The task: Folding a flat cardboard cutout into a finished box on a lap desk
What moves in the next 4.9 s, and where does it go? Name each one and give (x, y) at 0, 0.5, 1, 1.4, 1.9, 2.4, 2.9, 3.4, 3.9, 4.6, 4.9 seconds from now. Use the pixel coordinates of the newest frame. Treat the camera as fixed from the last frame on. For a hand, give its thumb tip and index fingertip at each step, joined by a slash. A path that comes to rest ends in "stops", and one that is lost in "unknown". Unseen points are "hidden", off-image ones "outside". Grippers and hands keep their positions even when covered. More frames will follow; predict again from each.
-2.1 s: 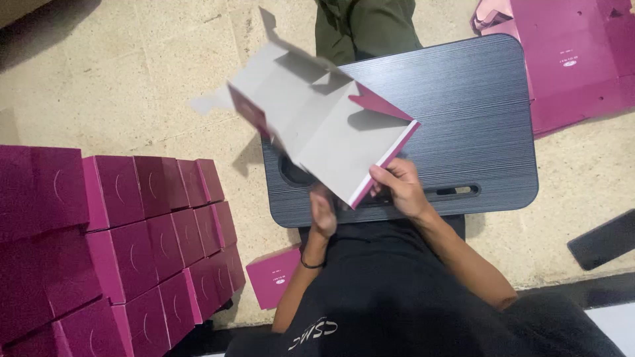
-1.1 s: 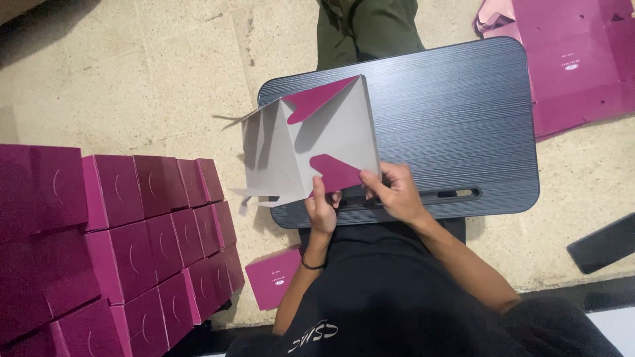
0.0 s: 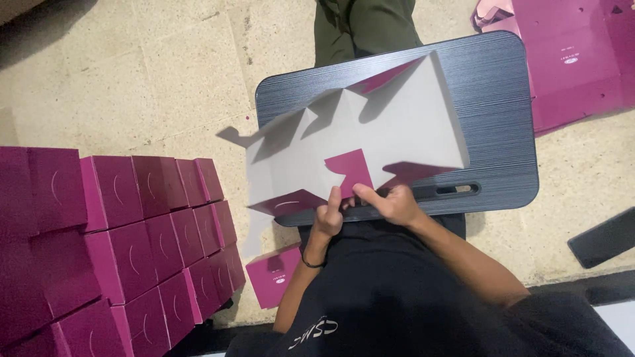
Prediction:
magenta and white cardboard box cutout: (347, 137) (356, 136) (360, 139) (369, 136) (410, 121) (426, 118) (437, 123) (434, 124) (439, 124) (427, 116) (381, 107)
left hand: (335, 188)/(355, 207) (313, 186)/(337, 200) (323, 181)/(336, 205) (334, 182)/(341, 196) (342, 188)/(334, 175) (317, 179)/(330, 179) (345, 186)/(340, 170) (351, 175)/(323, 145) (345, 169)/(346, 193) (290, 170)/(320, 158) (308, 174)/(312, 166)
right hand: (351, 187)/(355, 199) (373, 177)/(371, 191) (358, 181)/(363, 195) (357, 180)/(364, 196) (385, 170)/(384, 170) (394, 162)/(392, 160) (399, 165)/(396, 167) (345, 188)/(360, 182) (358, 181)/(362, 192) (365, 188)/(371, 209) (382, 182)/(382, 184)

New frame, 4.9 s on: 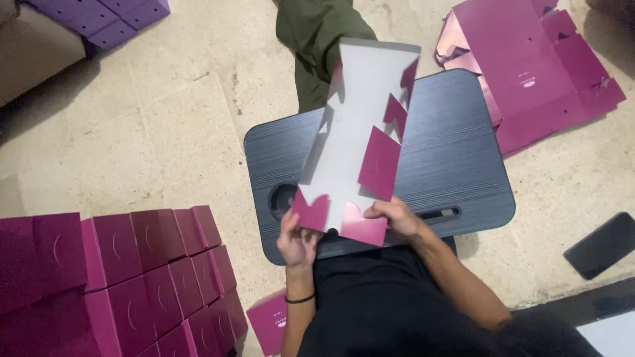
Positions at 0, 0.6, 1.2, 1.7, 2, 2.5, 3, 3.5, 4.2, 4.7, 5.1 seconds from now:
magenta and white cardboard box cutout: (359, 144) (296, 184) (296, 176) (306, 178) (308, 182) (328, 169) (332, 167) (359, 163) (371, 156) (382, 165) (395, 161)
left hand: (297, 213)/(300, 204) (345, 217)/(354, 223) (340, 208)/(354, 228) (304, 211)/(323, 225) (319, 209)/(338, 226) (310, 210)/(332, 229) (328, 210)/(338, 231) (322, 212)/(342, 232) (317, 215)/(338, 221) (322, 215)/(339, 227) (323, 210)/(342, 227)
right hand: (370, 213)/(369, 215) (353, 189)/(350, 199) (345, 197)/(344, 215) (372, 183)/(366, 203) (348, 207)/(354, 214) (353, 196)/(357, 223) (355, 200)/(354, 221) (353, 211)/(357, 225) (349, 205)/(356, 228) (318, 216)/(345, 236) (344, 215)/(351, 226)

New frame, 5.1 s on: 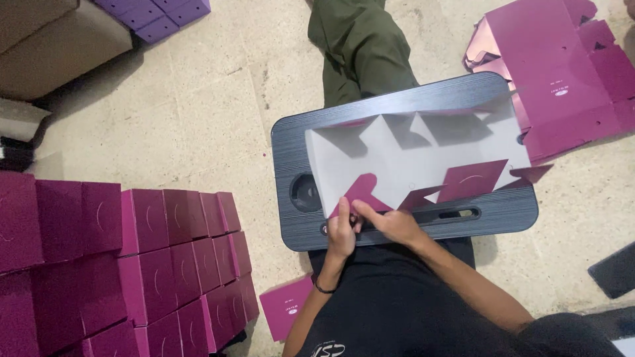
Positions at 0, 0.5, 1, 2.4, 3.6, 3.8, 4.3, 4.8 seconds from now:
magenta and white cardboard box cutout: (417, 159) (424, 145) (434, 152) (363, 160) (356, 162) (356, 163) (350, 161) (340, 161)
left hand: (342, 201)/(359, 219) (348, 198)/(355, 214) (331, 152)/(338, 162) (277, 168)/(262, 160) (282, 207)/(281, 206) (285, 210)/(265, 203) (350, 190)/(337, 175) (370, 187)/(352, 180)
right hand: (362, 207)/(367, 220) (358, 215)/(374, 219) (342, 216)/(365, 231) (471, 187)/(476, 169) (442, 193)/(444, 187) (444, 196)/(454, 192) (449, 195)/(446, 189) (423, 182)/(430, 181)

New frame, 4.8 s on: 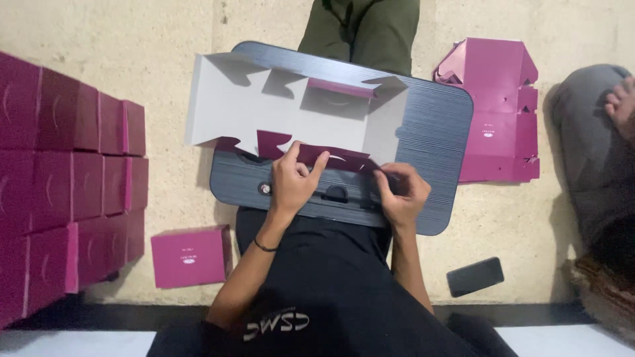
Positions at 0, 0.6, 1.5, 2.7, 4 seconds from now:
left hand: (324, 156)/(306, 142) (324, 156)/(330, 159) (283, 153)/(281, 145) (309, 168)/(318, 173) (316, 172)/(326, 178)
right hand: (376, 170)/(384, 171) (371, 163)/(368, 168) (372, 163)/(370, 162) (361, 170)/(356, 171) (352, 172)/(354, 174)

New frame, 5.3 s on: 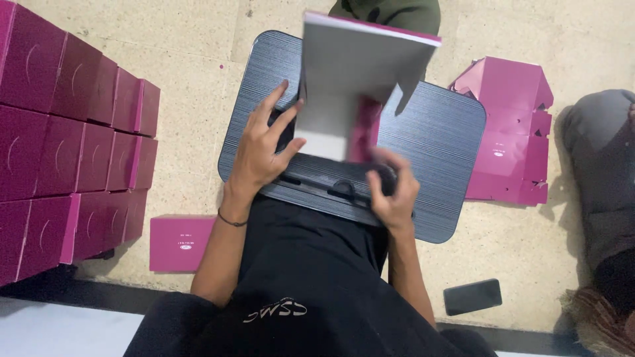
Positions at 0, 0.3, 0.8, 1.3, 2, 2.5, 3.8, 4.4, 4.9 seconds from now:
magenta and white cardboard box cutout: (347, 99) (363, 105) (364, 104) (383, 106) (385, 113) (389, 115) (391, 120) (382, 111) (375, 96)
left hand: (306, 139)/(303, 107) (337, 186)/(333, 171) (336, 180)/(355, 179) (291, 145)/(302, 152) (336, 150)/(337, 147) (342, 157)/(340, 158) (330, 169)/(322, 173) (353, 183)/(353, 171) (301, 139)/(294, 116)
right hand: (373, 170)/(383, 152) (350, 195)/(357, 177) (401, 167)/(398, 160) (379, 165)/(390, 152) (376, 166)/(382, 162) (380, 165)/(376, 161) (365, 170)/(366, 169) (365, 176)/(366, 167) (384, 164)/(391, 148)

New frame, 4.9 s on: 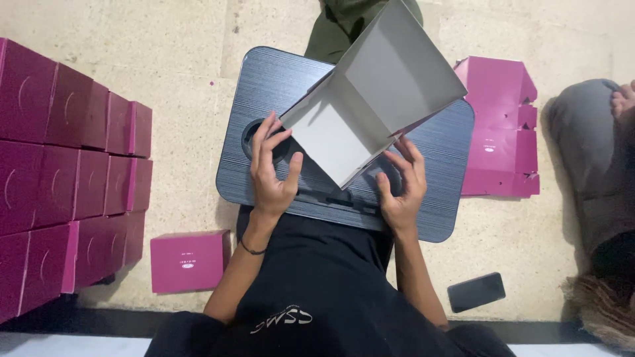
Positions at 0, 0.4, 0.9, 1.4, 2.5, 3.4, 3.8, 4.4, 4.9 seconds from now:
magenta and white cardboard box cutout: (367, 104) (378, 89) (378, 89) (381, 87) (376, 103) (369, 115) (369, 116) (370, 122) (369, 122)
left hand: (299, 152)/(291, 130) (322, 192)/(328, 177) (296, 65)/(302, 65) (357, 42)/(353, 36) (337, 83)/(337, 54) (333, 99)/(335, 64) (331, 98)/(336, 62) (332, 109)/(337, 65) (331, 115)/(338, 70)
right hand: (381, 170)/(387, 154) (398, 135)/(425, 108) (471, 86)/(484, 69) (457, 69)/(459, 53) (435, 88)/(432, 60) (416, 113)/(424, 87) (415, 129)/(422, 99) (411, 135)/(428, 90) (409, 137)/(427, 91)

